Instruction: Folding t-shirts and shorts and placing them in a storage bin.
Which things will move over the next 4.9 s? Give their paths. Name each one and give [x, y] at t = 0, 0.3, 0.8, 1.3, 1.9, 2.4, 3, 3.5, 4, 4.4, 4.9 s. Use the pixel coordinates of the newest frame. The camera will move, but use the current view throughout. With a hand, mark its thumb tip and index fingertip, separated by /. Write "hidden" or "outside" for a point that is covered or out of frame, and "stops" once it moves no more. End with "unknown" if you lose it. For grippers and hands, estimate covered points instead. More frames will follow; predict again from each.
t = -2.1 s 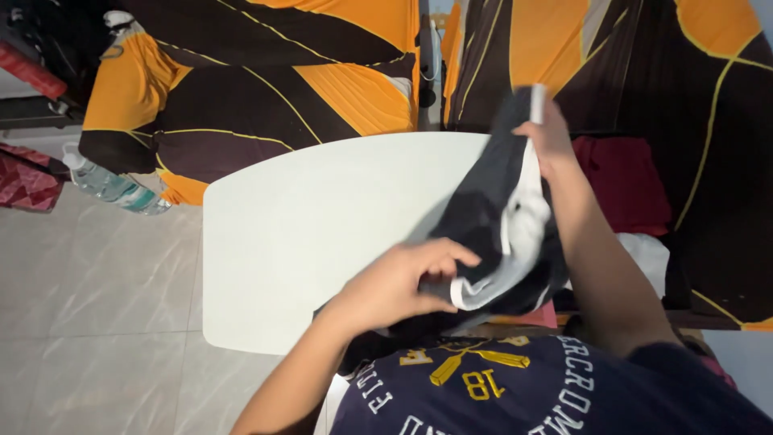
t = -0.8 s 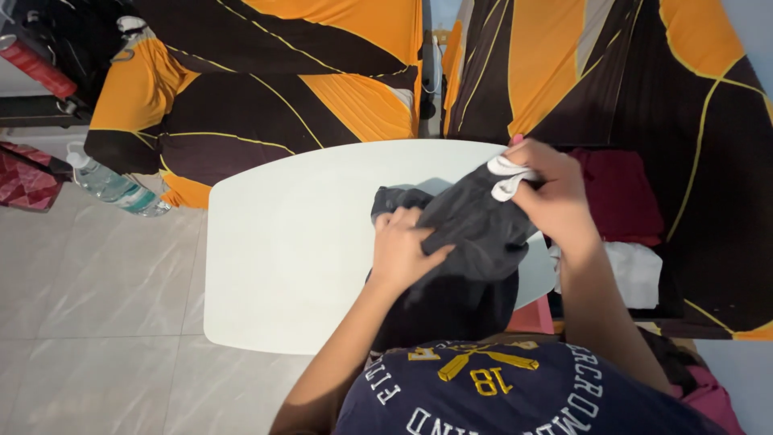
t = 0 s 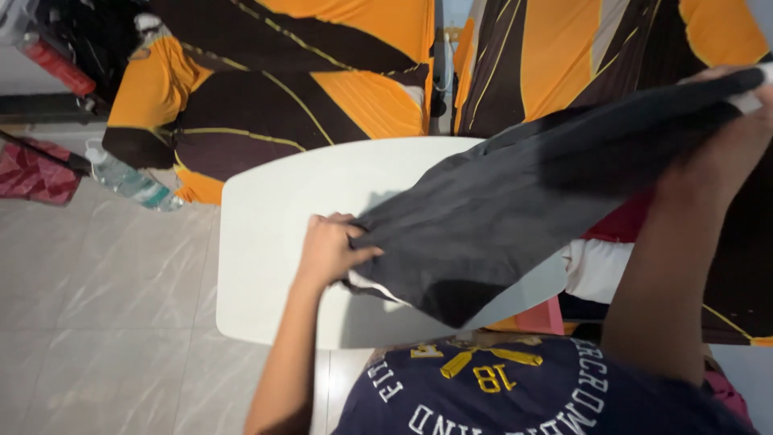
black shorts with white trim: [519, 205] [480, 145] [438, 232] [436, 240] [448, 223] [449, 246] [449, 247] [448, 245] [437, 242] [434, 241] [423, 246]
left hand: [377, 251]/[359, 240] [295, 187]/[279, 180] [347, 303]/[349, 293] [337, 200]/[306, 207] [441, 240]/[441, 232] [363, 224]/[355, 250] [377, 232]/[395, 249] [368, 204]/[388, 205] [343, 204]/[332, 211] [327, 228]/[331, 235] [327, 305]/[304, 283]
right hand: [747, 90]/[712, 96] [703, 89]/[677, 90] [563, 244]/[555, 237] [531, 238]/[545, 219] [457, 233]/[451, 226] [506, 235]/[499, 228] [502, 237]/[496, 231] [500, 236]/[493, 229] [495, 231]/[488, 226] [485, 194]/[469, 196] [462, 181]/[446, 185]

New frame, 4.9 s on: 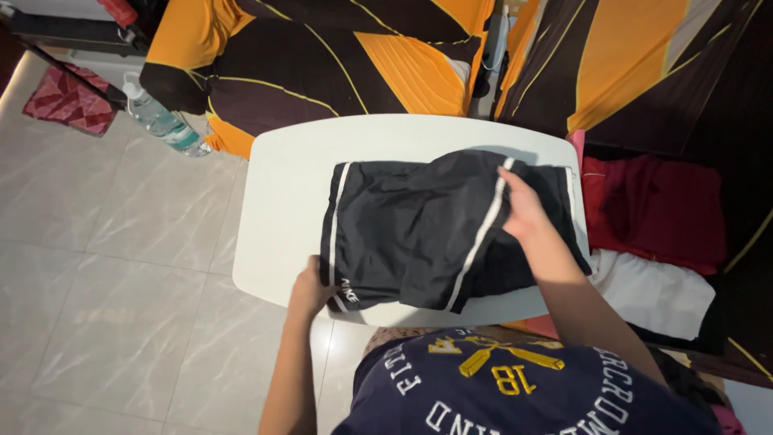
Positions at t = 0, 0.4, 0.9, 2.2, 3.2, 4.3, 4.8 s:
black shorts with white trim: [447, 232] [456, 229] [446, 230] [461, 217] [412, 218] [736, 314] [694, 287]
left hand: [343, 280]/[322, 256] [343, 204]/[359, 212] [345, 270]/[339, 247] [395, 234]/[366, 207] [374, 224]/[344, 228] [662, 270]/[680, 246] [616, 260]/[640, 228]
right hand: [497, 169]/[479, 172] [458, 171]/[444, 165] [540, 235]/[568, 213] [567, 222]/[559, 223] [446, 244]/[471, 224] [692, 366]/[695, 359] [599, 328]/[634, 313]

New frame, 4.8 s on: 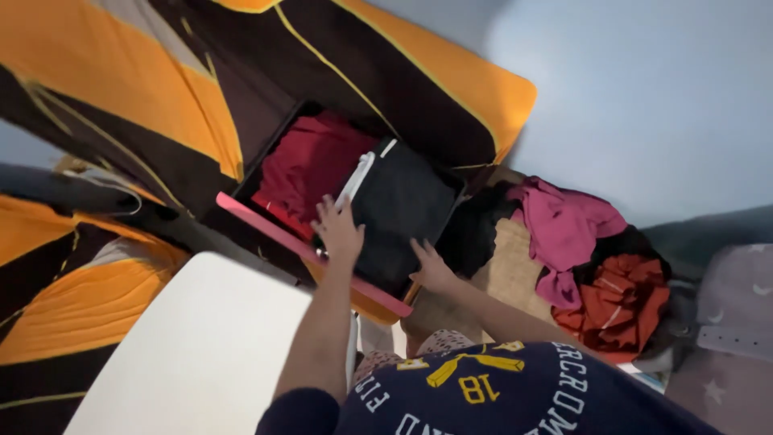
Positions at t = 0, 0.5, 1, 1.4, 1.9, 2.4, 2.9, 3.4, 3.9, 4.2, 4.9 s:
black shorts with white trim: [396, 217] [412, 203] [423, 205] stops
black long-sleeved shirt: [475, 230] [475, 230] [475, 230] [499, 231] [484, 261] [293, 337] [241, 375] [282, 367] [287, 375] [294, 367] [246, 371]
left hand: [362, 227]/[344, 195] [396, 226]/[391, 210] [459, 302]/[461, 289] [478, 295]/[474, 258] [471, 271]/[474, 245] [157, 414]/[178, 362] outside outside outside [232, 408]/[184, 402] outside
right hand: [409, 275]/[412, 238] [444, 256]/[437, 236] [465, 267]/[471, 255] [489, 270]/[482, 268] [500, 293]/[504, 261] [413, 294]/[396, 272] [317, 309]/[309, 299] [316, 357]/[304, 344] [346, 350]/[338, 338] [342, 348]/[333, 335] [314, 275]/[299, 254]

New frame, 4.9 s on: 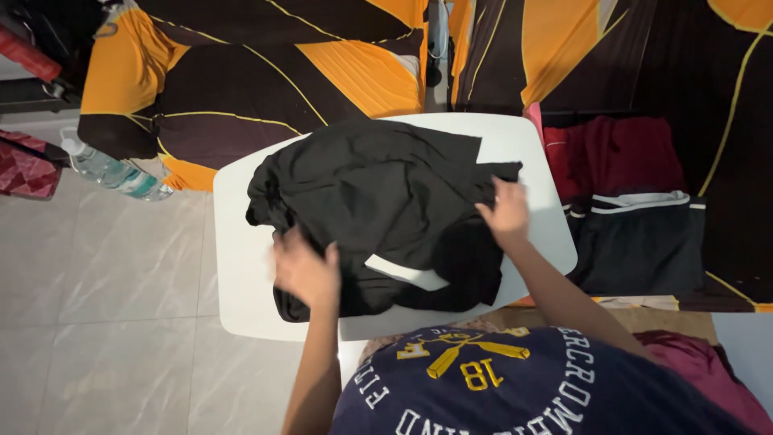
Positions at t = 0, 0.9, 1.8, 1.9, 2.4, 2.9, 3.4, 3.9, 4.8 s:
black long-sleeved shirt: [380, 211] [375, 195] [386, 195] [388, 193] [387, 192] [371, 203] [387, 207] [362, 141] [412, 220]
left hand: [335, 247]/[295, 232] [216, 238]/[240, 222] [279, 231]/[298, 216] [284, 226]/[304, 214] [285, 214]/[322, 197] [205, 254]/[236, 226] [237, 252]/[264, 242] [230, 176]/[256, 156] [240, 324]/[242, 308]
right hand: [476, 207]/[487, 182] [530, 207]/[532, 183] [475, 193]/[467, 191] [486, 176]/[481, 174] [400, 237]/[394, 203] [480, 204]/[472, 194] [505, 223]/[504, 210] [531, 88]/[532, 71] [604, 274]/[600, 253]

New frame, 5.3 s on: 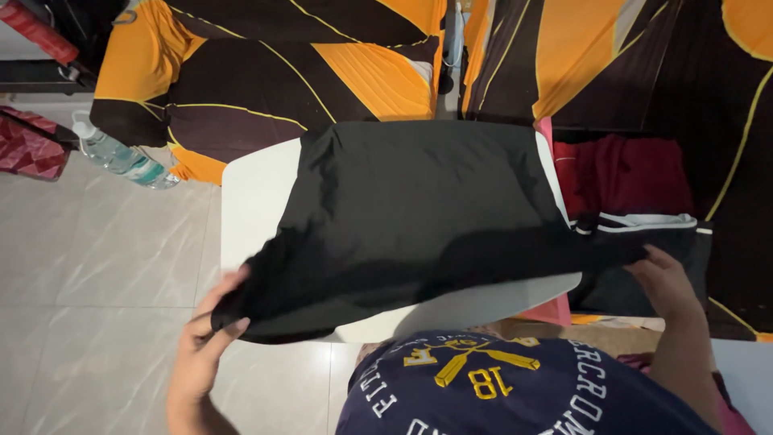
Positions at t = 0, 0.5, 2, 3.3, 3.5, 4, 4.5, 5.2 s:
black long-sleeved shirt: [417, 224] [431, 228] [411, 229] [385, 220] [384, 224] [385, 228] [383, 238] [375, 233]
left hand: [244, 324]/[246, 314] [314, 220]/[285, 222] [258, 203]/[239, 185] [238, 300]/[249, 293] [228, 307]/[236, 296] [230, 306]/[239, 301] [266, 354]/[260, 356] [244, 326]/[243, 328]
right hand: [629, 269]/[628, 249] [588, 286]/[597, 277] [513, 140]/[540, 113] [552, 266]/[550, 268] [547, 267]/[550, 272] [562, 245]/[565, 232] [535, 290]/[544, 287] [550, 264]/[545, 244]

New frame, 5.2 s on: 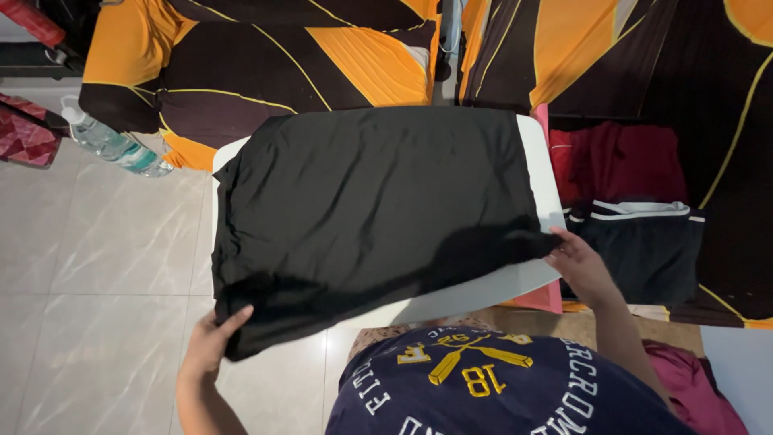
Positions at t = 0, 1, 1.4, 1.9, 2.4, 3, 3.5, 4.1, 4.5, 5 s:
black long-sleeved shirt: [380, 217] [397, 169] [397, 167] [401, 168] [401, 167] [397, 171] [392, 176] [397, 175] [396, 160] [400, 168]
left hand: [248, 308]/[247, 310] [272, 193]/[249, 191] [237, 195]/[231, 200] [253, 182]/[233, 174] [222, 232]/[210, 230] [229, 251]/[223, 244] [325, 267]/[294, 261] [225, 211]/[230, 200] [244, 141]/[215, 125] [234, 223]/[225, 225]
right hand: [559, 252]/[554, 232] [527, 183]/[539, 181] [547, 190]/[542, 188] [552, 188]/[546, 190] [573, 195]/[573, 191] [566, 219]/[573, 218] [550, 214]/[565, 208] [498, 222]/[501, 196] [527, 174]/[528, 161] [544, 159]/[549, 154]

